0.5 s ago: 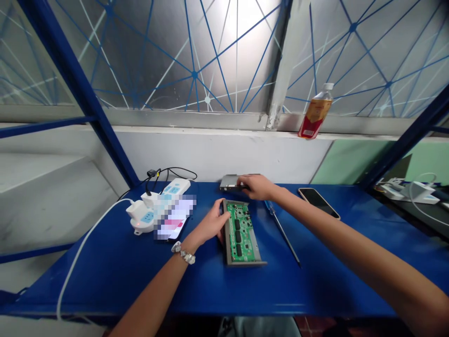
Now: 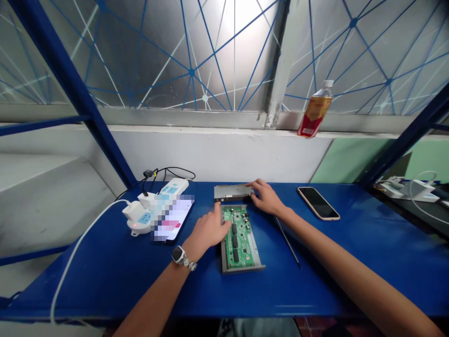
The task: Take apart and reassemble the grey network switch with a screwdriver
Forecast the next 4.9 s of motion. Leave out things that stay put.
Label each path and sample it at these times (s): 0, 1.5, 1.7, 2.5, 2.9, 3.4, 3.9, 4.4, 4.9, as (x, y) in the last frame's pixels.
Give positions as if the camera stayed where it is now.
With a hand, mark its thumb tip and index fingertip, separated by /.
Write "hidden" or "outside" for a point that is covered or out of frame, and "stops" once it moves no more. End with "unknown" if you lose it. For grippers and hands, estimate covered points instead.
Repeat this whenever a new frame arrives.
blue-handled screwdriver: (281, 229) (249, 174) (249, 174) stops
left hand: (225, 220)/(220, 205) (245, 202)/(247, 202) (245, 203)/(247, 204) (246, 203)/(247, 204) (245, 203)/(247, 204) (243, 204)/(246, 203) (232, 205)/(234, 208) (241, 200)/(245, 195) (244, 198)/(247, 199)
right hand: (252, 193)/(246, 186) (250, 167)/(249, 155) (250, 168)/(247, 156) (239, 174)/(255, 181) (241, 174)/(254, 181) (242, 177)/(249, 180) (242, 176)/(246, 179) (242, 174)/(246, 176) (239, 177)/(251, 179)

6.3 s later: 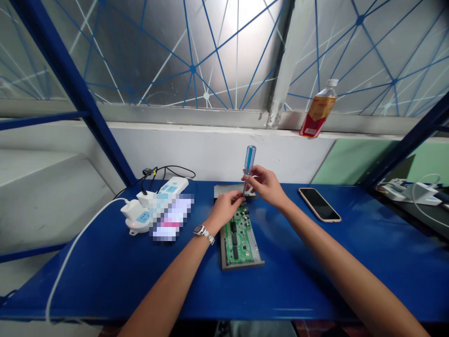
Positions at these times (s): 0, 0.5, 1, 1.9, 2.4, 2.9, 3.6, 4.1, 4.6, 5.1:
blue-handled screwdriver: (248, 173) (246, 173) (247, 174) (246, 174) (247, 174) (246, 174) (246, 173) (250, 173) (264, 166) (266, 171)
left hand: (245, 199)/(248, 198) (245, 199)/(248, 197) (244, 199)/(247, 200) (245, 199)/(247, 200) (244, 199)/(248, 200) (246, 201)/(248, 198) (246, 200)/(247, 199) (245, 200)/(247, 200) (237, 201)/(237, 199) (232, 195)/(233, 197)
right hand: (244, 177)/(247, 176) (241, 184)/(247, 186) (241, 187)/(246, 184) (240, 186)/(248, 185) (242, 185)/(244, 186) (242, 185)/(245, 186) (242, 184)/(247, 184) (241, 184)/(243, 183) (258, 167)/(255, 175) (264, 165)/(261, 173)

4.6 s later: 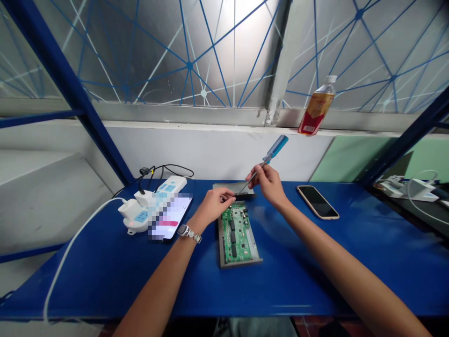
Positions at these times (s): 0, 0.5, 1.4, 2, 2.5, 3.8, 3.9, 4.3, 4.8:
switch base with green circuit board: (237, 234) (237, 234) (237, 234) (237, 234) (247, 234) stops
blue-handled screwdriver: (262, 164) (264, 169) (253, 176) (256, 176) (239, 172) (234, 175) stops
small dark screw: (236, 195) (231, 190) (218, 198) hidden hidden hidden hidden hidden hidden
left hand: (235, 199)/(236, 197) (230, 193)/(231, 195) (217, 200)/(217, 202) (205, 209)/(206, 208) (231, 217)/(229, 206) (232, 200)/(238, 198) stops
right hand: (256, 165)/(254, 173) (262, 163)/(259, 172) (248, 172)/(246, 179) (251, 170)/(250, 179) (232, 179)/(234, 186) (226, 182)/(230, 190) (225, 183)/(232, 185) (227, 173)/(243, 179) (226, 174)/(237, 177)

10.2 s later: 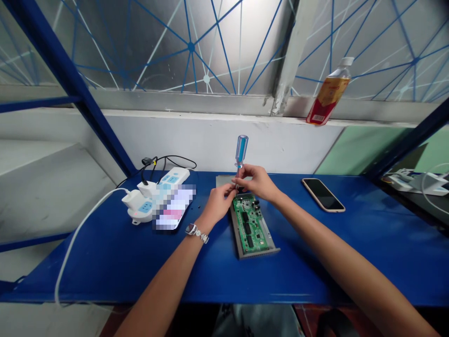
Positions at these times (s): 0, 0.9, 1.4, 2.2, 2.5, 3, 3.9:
blue-handled screwdriver: (239, 166) (238, 166) (239, 165) (239, 165) (237, 165) (236, 166) (270, 175)
right hand: (232, 181)/(240, 180) (235, 181)/(237, 182) (233, 180)/(240, 180) (235, 179)/(233, 180) (233, 180)/(236, 176) (232, 180)/(233, 178) (269, 170)/(270, 176)

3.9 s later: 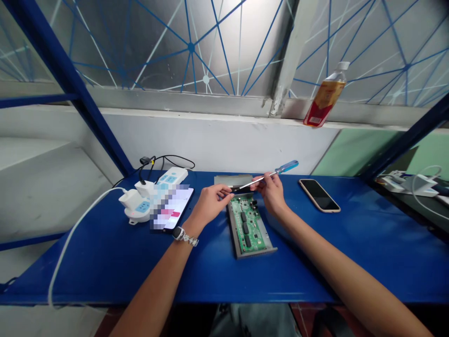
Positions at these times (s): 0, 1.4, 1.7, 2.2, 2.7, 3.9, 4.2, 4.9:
blue-handled screwdriver: (267, 176) (272, 180) (293, 180) (293, 185) (291, 189) (257, 164) (257, 169) (255, 167)
small dark screw: (232, 191) (223, 188) hidden hidden hidden hidden hidden hidden
left hand: (233, 195)/(232, 194) (222, 196)/(225, 198) (196, 205)/(200, 207) (215, 201)/(219, 199) (243, 240)/(237, 227) (238, 195)/(236, 198) stops
right hand: (266, 170)/(267, 177) (273, 174)/(273, 180) (285, 178)/(287, 182) (287, 182)/(288, 186) (285, 183)/(287, 188) (250, 172)/(251, 175) (250, 175)/(250, 178) (247, 175)/(247, 176)

